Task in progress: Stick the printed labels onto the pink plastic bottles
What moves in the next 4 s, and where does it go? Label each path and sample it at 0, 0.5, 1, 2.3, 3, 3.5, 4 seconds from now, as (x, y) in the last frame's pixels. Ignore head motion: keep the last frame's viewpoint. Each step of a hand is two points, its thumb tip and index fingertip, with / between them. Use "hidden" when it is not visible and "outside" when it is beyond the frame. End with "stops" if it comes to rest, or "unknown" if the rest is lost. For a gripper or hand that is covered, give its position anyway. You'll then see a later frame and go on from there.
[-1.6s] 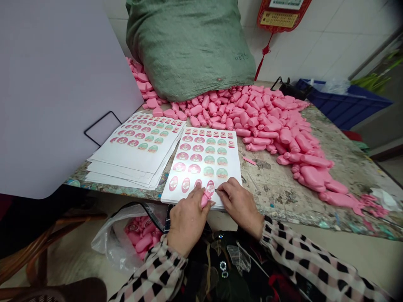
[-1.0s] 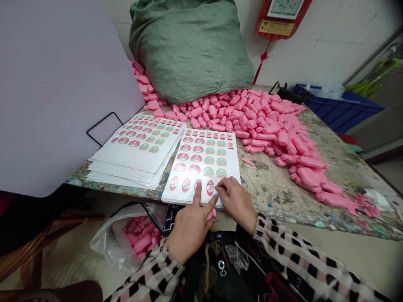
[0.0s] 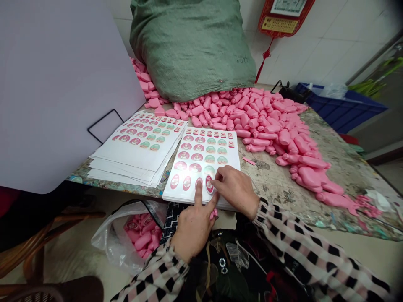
pink plastic bottle: (213, 215) (207, 221) (206, 200) (212, 197) (199, 206) hidden hidden
pink oval label: (210, 185) (212, 182) (217, 190) (214, 200) (200, 212) hidden hidden
left hand: (212, 212)/(219, 190) (210, 222)/(216, 202) (201, 179)/(214, 182) (219, 185)/(221, 179) (210, 194)/(208, 193) unknown
right hand: (215, 180)/(219, 183) (218, 181)/(223, 184) (225, 187)/(231, 190) (222, 194)/(226, 197) (232, 186)/(235, 186) (263, 151)/(261, 147) unknown

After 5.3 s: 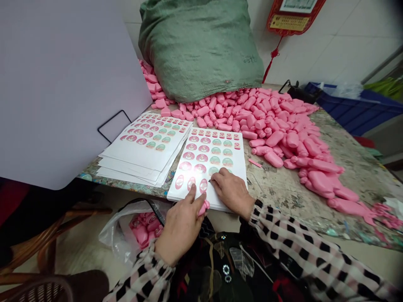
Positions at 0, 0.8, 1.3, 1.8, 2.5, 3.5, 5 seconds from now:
pink plastic bottle: (203, 208) (206, 215) (208, 214) (208, 214) (208, 215) (204, 222) (207, 201)
pink oval label: (203, 185) (203, 185) (203, 185) (203, 185) (203, 185) (213, 182) (209, 200)
left hand: (202, 212)/(207, 194) (199, 215)/(213, 196) (202, 214)/(212, 195) (203, 215)/(212, 195) (204, 214)/(213, 195) (204, 221)/(210, 200) (204, 183)/(217, 183)
right hand: (212, 181)/(214, 182) (213, 184)/(213, 185) (214, 188)/(213, 190) (213, 185)/(213, 187) (212, 185)/(213, 188) (218, 181)/(222, 183) (217, 198)/(219, 201)

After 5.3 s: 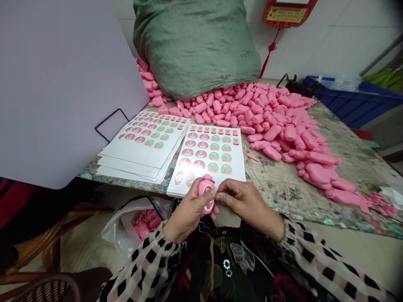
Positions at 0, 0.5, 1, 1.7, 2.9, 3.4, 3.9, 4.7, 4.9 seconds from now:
pink plastic bottle: (207, 195) (165, 219) hidden hidden hidden hidden hidden hidden hidden
pink plastic bottle: hidden hidden hidden (178, 200) (196, 207) stops
small metal peeling blade: hidden (257, 164) hidden hidden (197, 177) (198, 179) hidden hidden hidden
left hand: (214, 188)/(213, 182) (177, 208)/(173, 206) (149, 225)/(138, 212) (188, 193)/(188, 185) (186, 211)/(199, 188) (188, 211)/(199, 188) (189, 210)/(199, 187) (192, 207)/(201, 184) (192, 208)/(201, 185)
right hand: (219, 194)/(219, 196) (252, 167)/(253, 166) (271, 156)/(272, 150) (205, 186)/(201, 177) (199, 177)/(201, 178) (199, 179)/(199, 181) (198, 179)/(199, 181) (195, 176)/(200, 179) (195, 175)/(200, 178)

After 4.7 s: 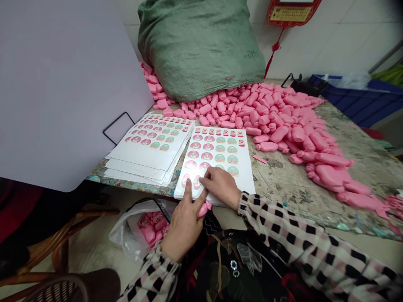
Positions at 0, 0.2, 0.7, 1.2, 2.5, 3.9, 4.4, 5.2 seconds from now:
pink plastic bottle: (205, 208) (204, 208) (203, 209) (192, 215) (210, 201) hidden hidden hidden
pink plastic bottle: hidden hidden hidden hidden hidden hidden (186, 214) (194, 205)
pink oval label: (197, 182) (197, 182) (197, 177) (210, 182) (213, 205) hidden hidden hidden
left hand: (199, 210)/(208, 186) (199, 211)/(208, 187) (198, 210)/(208, 188) (193, 202)/(201, 195) (218, 192)/(221, 189) (191, 203)/(195, 192) (196, 208)/(194, 195) (191, 210)/(194, 188)
right hand: (203, 178)/(207, 181) (202, 178)/(207, 180) (203, 172)/(205, 173) (216, 179)/(223, 181) (220, 197)/(223, 198) unknown

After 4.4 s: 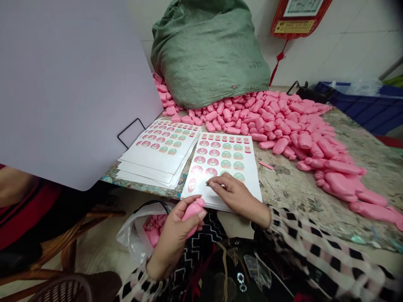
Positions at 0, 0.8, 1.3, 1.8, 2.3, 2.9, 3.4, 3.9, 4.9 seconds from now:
pink plastic bottle: (193, 216) (199, 208) (201, 211) (201, 212) (201, 212) (201, 212) (199, 214) (199, 202) (211, 202)
pink oval label: (192, 185) (192, 185) (192, 185) (192, 185) (192, 185) (191, 184) (198, 179) (206, 195) (214, 205)
left hand: (203, 211)/(201, 198) (197, 213)/(200, 192) (196, 215)/(200, 192) (195, 216)/(200, 192) (195, 216)/(200, 191) (196, 216)/(199, 191) (197, 217)/(198, 194) (191, 182)/(207, 183) (212, 190)/(220, 190)
right hand: (211, 187)/(207, 182) (200, 180)/(202, 182) (199, 181)/(203, 183) (199, 184)/(201, 187) (198, 184)/(200, 188) (195, 181)/(198, 182) (202, 176)/(207, 178) (215, 192)/(218, 194) (222, 200)/(223, 202)

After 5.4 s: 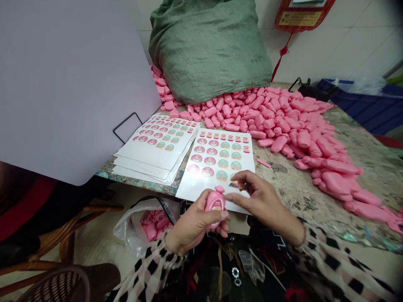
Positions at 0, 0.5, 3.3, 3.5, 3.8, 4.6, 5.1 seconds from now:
pink plastic bottle: (215, 207) (164, 224) hidden hidden hidden hidden hidden
white sheet of printed labels: (216, 167) (216, 167) (159, 140) stops
small metal peeling blade: (235, 185) hidden hidden hidden hidden (367, 198) hidden
bunch of pink plastic bottles: (346, 190) (346, 190) (346, 190) (327, 183) (305, 176) (306, 181) (286, 175)
left hand: (229, 212)/(224, 198) (170, 218)/(170, 212) (148, 168)/(141, 167) (161, 166)/(158, 162) (176, 169)/(174, 165) (168, 186)/(165, 181) (172, 189)/(168, 185)
right hand: (228, 194)/(231, 183) (241, 196)/(236, 197) (349, 151)/(342, 149) unknown

